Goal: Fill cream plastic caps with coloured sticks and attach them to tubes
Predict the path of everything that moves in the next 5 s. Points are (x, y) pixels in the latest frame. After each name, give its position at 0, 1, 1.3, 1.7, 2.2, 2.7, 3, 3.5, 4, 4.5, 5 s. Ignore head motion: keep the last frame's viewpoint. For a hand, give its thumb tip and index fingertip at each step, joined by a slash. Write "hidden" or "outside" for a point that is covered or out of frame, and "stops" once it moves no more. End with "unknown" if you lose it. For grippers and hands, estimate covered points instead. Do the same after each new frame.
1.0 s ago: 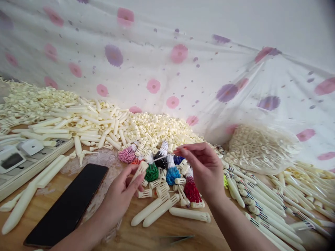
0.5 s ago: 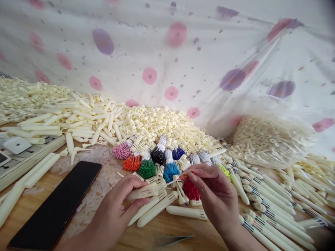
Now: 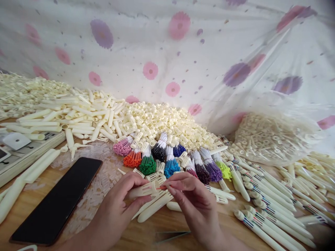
cream tube with slotted cap: (142, 191) (142, 190) (142, 191) (144, 195) (146, 198) (143, 192) (127, 174) (130, 187) (132, 184) (133, 184) (141, 181)
left hand: (148, 194)/(148, 189) (146, 192)/(146, 189) (145, 193)/(146, 190) (147, 195)/(148, 194) (147, 199)/(149, 199) (145, 194)/(147, 192) (136, 170)/(134, 174) (133, 168)/(139, 172) (134, 166)/(140, 167) (135, 168)/(139, 169) (150, 181)/(148, 186)
right hand: (171, 189)/(171, 191) (161, 189)/(155, 187) (159, 190)/(154, 189) (157, 193)/(156, 201) (158, 199)/(161, 208) (159, 198)/(156, 197) (168, 171)/(163, 169) (150, 161)/(149, 162) (146, 162)/(148, 163) (146, 181)/(146, 177) (203, 155)/(208, 153)

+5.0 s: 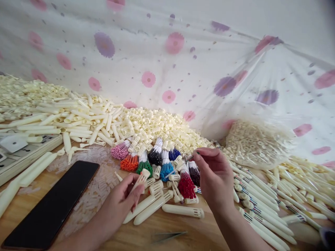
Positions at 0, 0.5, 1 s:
cream tube with slotted cap: (139, 183) (141, 197) (141, 195)
green-tipped stick: (189, 158) (180, 167) (173, 172)
left hand: (147, 182)/(145, 187) (148, 199)/(145, 195) (147, 198)/(143, 195)
right hand: (196, 156)/(200, 155) (185, 167)/(189, 166) (183, 167)/(186, 166)

